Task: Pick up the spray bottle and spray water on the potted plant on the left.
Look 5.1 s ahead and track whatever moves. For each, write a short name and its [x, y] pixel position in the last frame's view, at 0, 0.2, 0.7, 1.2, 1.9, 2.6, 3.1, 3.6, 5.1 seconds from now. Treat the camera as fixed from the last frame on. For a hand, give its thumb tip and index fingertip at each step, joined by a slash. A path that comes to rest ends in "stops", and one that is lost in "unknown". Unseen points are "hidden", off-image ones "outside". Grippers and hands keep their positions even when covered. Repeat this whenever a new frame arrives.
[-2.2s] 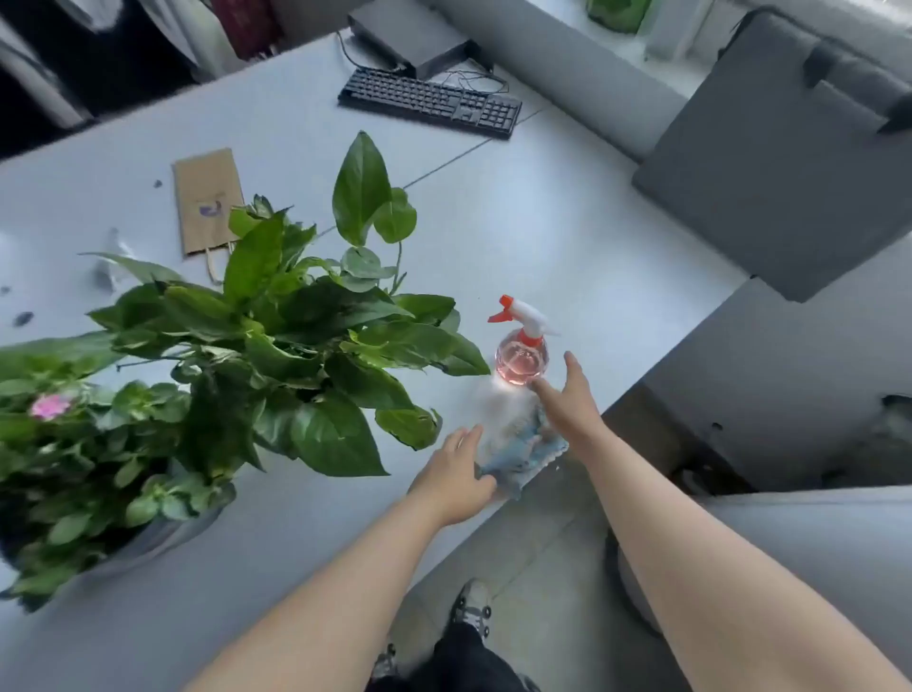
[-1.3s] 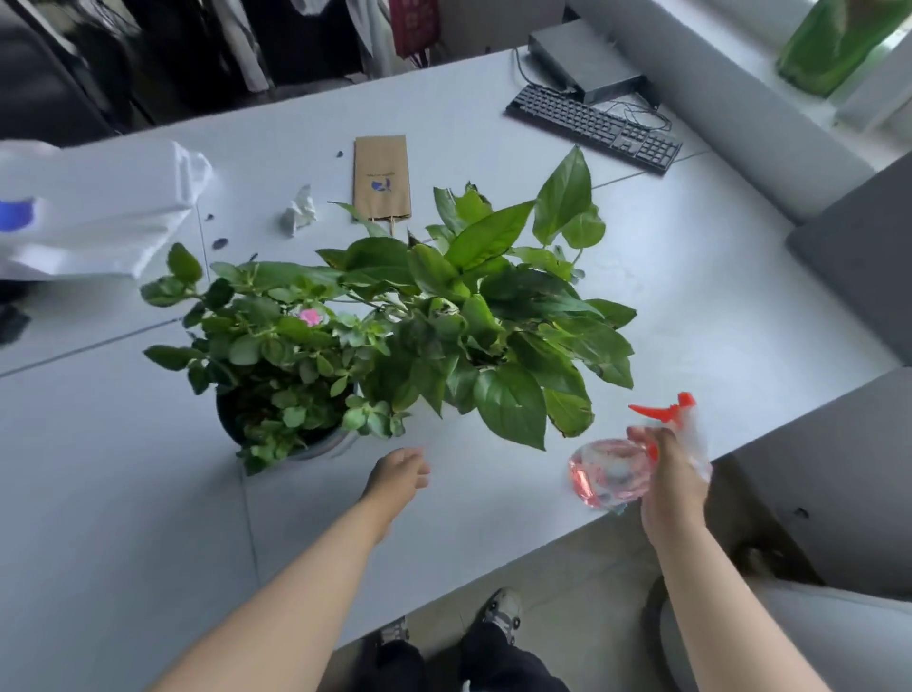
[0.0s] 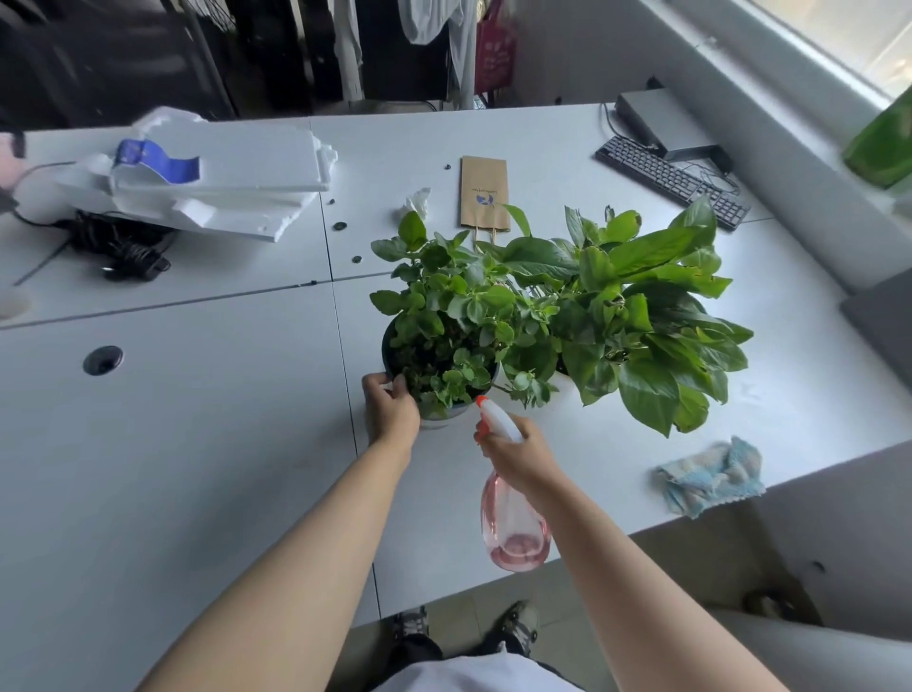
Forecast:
pink spray bottle with white and red nozzle: [510, 499] [509, 495] [508, 496] [511, 495] [508, 501] [508, 513] [531, 506] [544, 461] [547, 462]
left hand: [398, 375]/[395, 379] [397, 376]/[393, 380] [395, 376]/[391, 381] [395, 377]/[391, 381] [406, 387]/[401, 376] [454, 419]/[449, 403] [424, 394]/[412, 398] [422, 393]/[415, 401] [422, 392]/[421, 398]
right hand: [484, 431]/[481, 434] [479, 424]/[482, 425] [480, 429]/[479, 431] [487, 432]/[482, 435] [483, 436]/[479, 442] [491, 449]/[484, 453] [501, 432]/[501, 444] [503, 390]/[504, 400] [508, 383]/[515, 387]

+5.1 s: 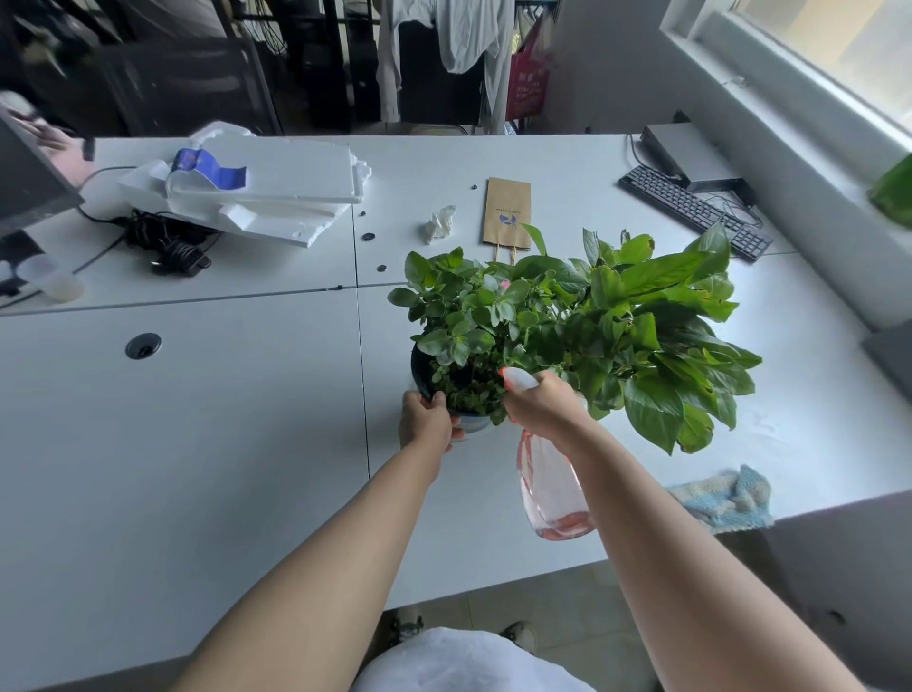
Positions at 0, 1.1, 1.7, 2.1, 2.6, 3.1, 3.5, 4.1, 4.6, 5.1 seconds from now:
pink spray bottle with white and red nozzle: [549, 468] [513, 542] [514, 503] [517, 506] [517, 503] [517, 501] [519, 499] [501, 493] [509, 494] [514, 499]
left hand: [434, 393]/[433, 398] [444, 395]/[447, 400] [461, 396]/[461, 399] [460, 396]/[463, 398] [461, 397]/[463, 399] [460, 397]/[461, 398] [459, 396]/[461, 399] [427, 374]/[427, 382] [428, 380]/[437, 390] [429, 389]/[417, 376]
right hand: [516, 388]/[522, 394] [497, 482]/[499, 485] [513, 442]/[513, 450] [515, 443]/[517, 452] [516, 442]/[519, 449] [515, 435]/[517, 448] [517, 439]/[520, 448] [494, 435]/[496, 440] [500, 425]/[496, 425] [501, 428]/[497, 428]

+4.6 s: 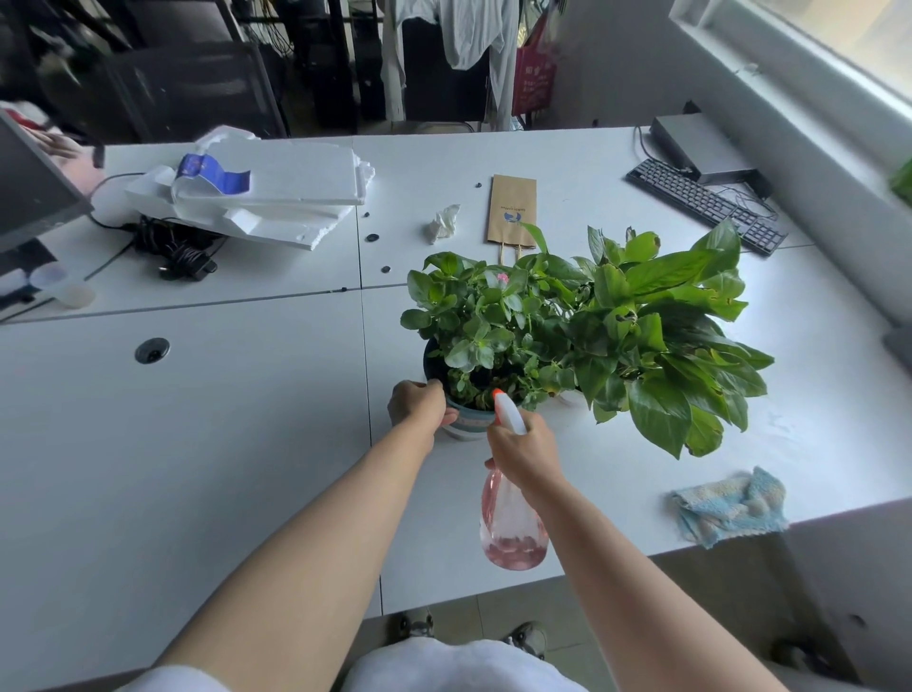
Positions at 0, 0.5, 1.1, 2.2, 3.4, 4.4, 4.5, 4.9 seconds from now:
pink spray bottle with white and red nozzle: [510, 499] [516, 504] [522, 509] [526, 502] [536, 507] [533, 503] [526, 503] [520, 503]
left hand: [429, 384]/[438, 394] [429, 392]/[418, 380] [429, 395]/[428, 383] [441, 390]/[445, 404] [456, 389]/[457, 398] stops
right hand: [501, 430]/[497, 429] [502, 432]/[499, 432] [502, 432]/[501, 442] [510, 429]/[508, 436] [522, 439]/[516, 446] [517, 433]/[513, 433] [506, 433]/[502, 433] [496, 434]/[495, 435]

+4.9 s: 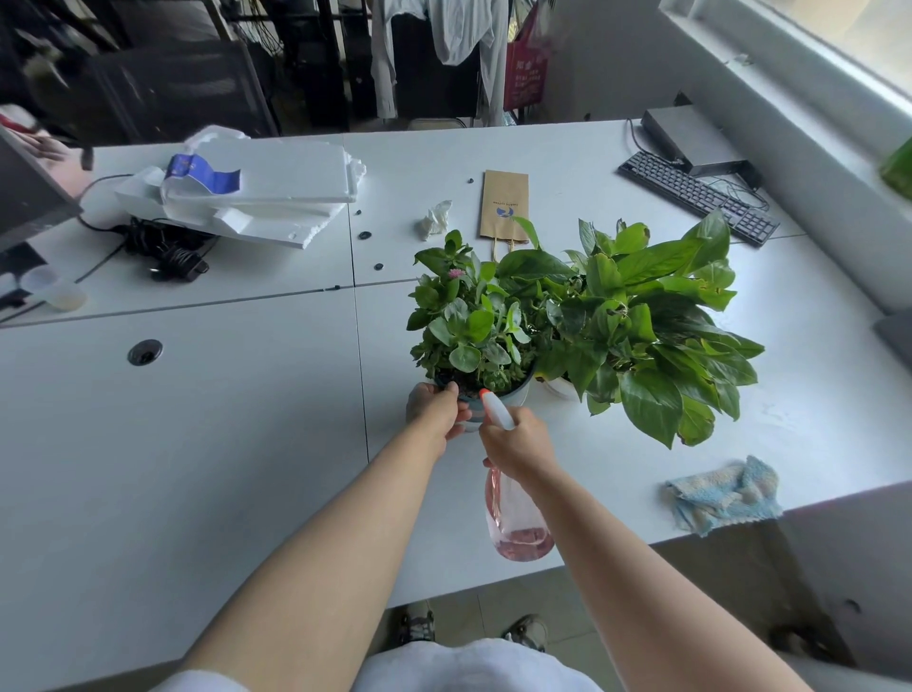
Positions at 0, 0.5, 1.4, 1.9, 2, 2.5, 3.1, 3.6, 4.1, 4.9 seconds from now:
pink spray bottle with white and red nozzle: [514, 495] [508, 489] [524, 510] [534, 502] [537, 500] [542, 502] [533, 495] [529, 507] [523, 503] [521, 503]
left hand: [448, 384]/[450, 389] [448, 384]/[454, 391] [475, 403]/[483, 409] [453, 390]/[460, 390] [451, 385]/[460, 388] [454, 401]/[462, 396] [497, 405]/[506, 420] [460, 397]/[510, 370] stops
right hand: [489, 427]/[489, 429] [478, 415]/[476, 426] [506, 441]/[498, 449] [517, 436]/[511, 437] [519, 434]/[513, 432] [525, 434]/[517, 437] [516, 429]/[507, 423] [510, 440]/[506, 447] [500, 436]/[497, 442] [500, 438]/[498, 445]

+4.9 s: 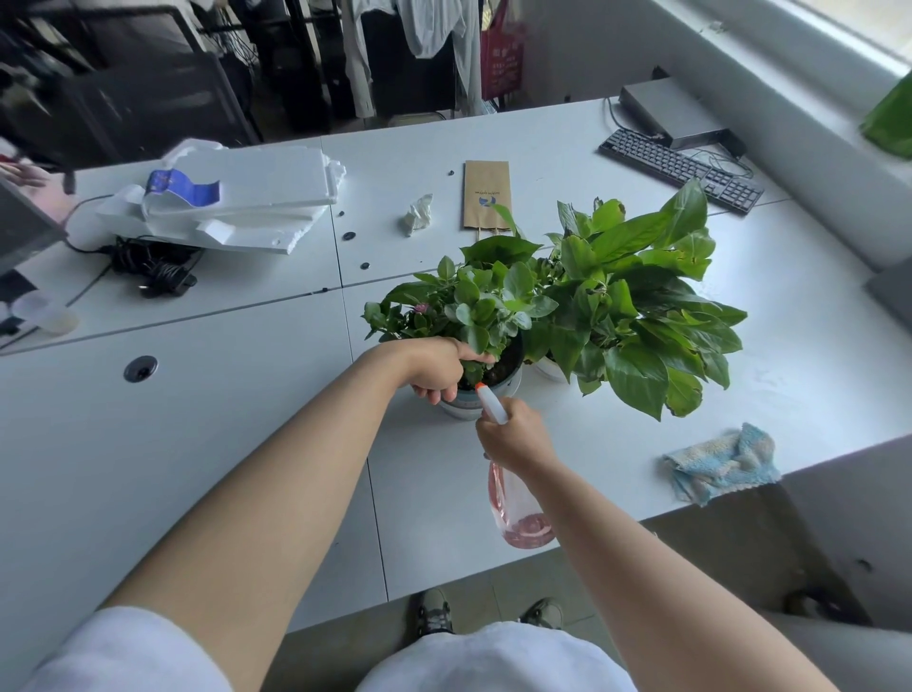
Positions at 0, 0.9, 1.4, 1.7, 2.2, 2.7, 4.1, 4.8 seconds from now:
pink spray bottle with white and red nozzle: [514, 485] [506, 481] [512, 485] [522, 508] [516, 499] [524, 495] [534, 480] [533, 484]
left hand: [442, 390]/[494, 359] [441, 379]/[492, 361] [445, 396]/[493, 386] [427, 387]/[432, 388] [456, 391]/[467, 389] [492, 395]/[494, 373] [457, 390]/[481, 375] [444, 397]/[477, 365]
right hand: [490, 423]/[489, 431] [478, 420]/[479, 429] [485, 423]/[482, 428] [500, 456]/[494, 454] [499, 444]/[494, 444] [502, 437]/[501, 441] [506, 418]/[504, 427] [504, 421]/[505, 430]

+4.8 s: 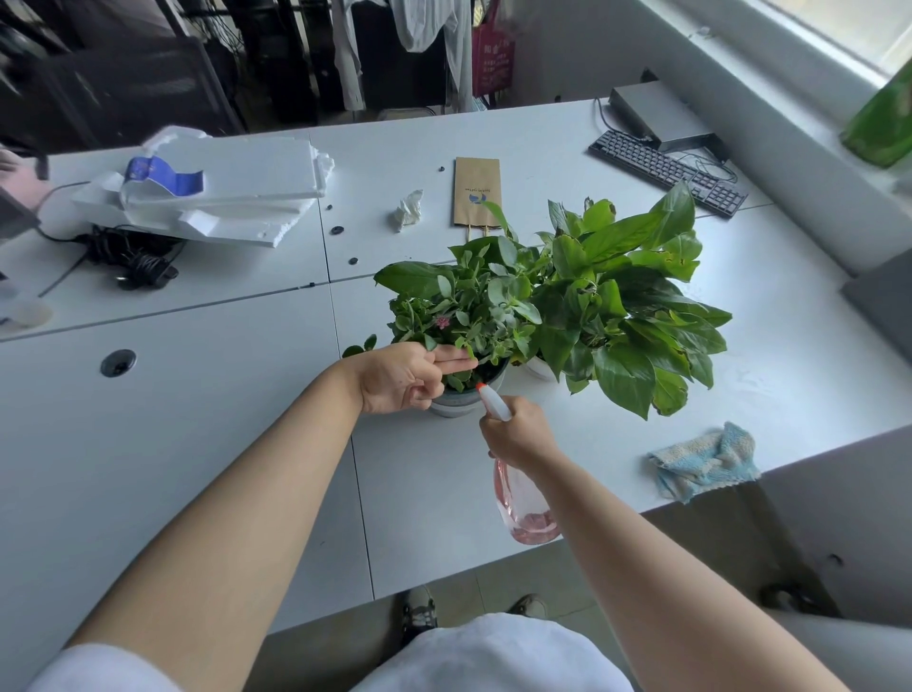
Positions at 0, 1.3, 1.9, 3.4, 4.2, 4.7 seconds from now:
pink spray bottle with white and red nozzle: [522, 482] [527, 524] [517, 523] [488, 478] [494, 475] [498, 473]
small-leaved potted plant with pink flower: [460, 327] [460, 327] [443, 327] [442, 315] stops
left hand: [434, 394]/[468, 363] [422, 429]/[432, 430] [430, 386]/[439, 387] [414, 365]/[453, 356] [414, 365]/[452, 354] [415, 365]/[444, 351]
right hand: [493, 419]/[494, 429] [504, 470]/[497, 469] [501, 471]/[492, 469] [462, 414]/[465, 422] [472, 416]/[474, 424] [480, 416]/[483, 424]

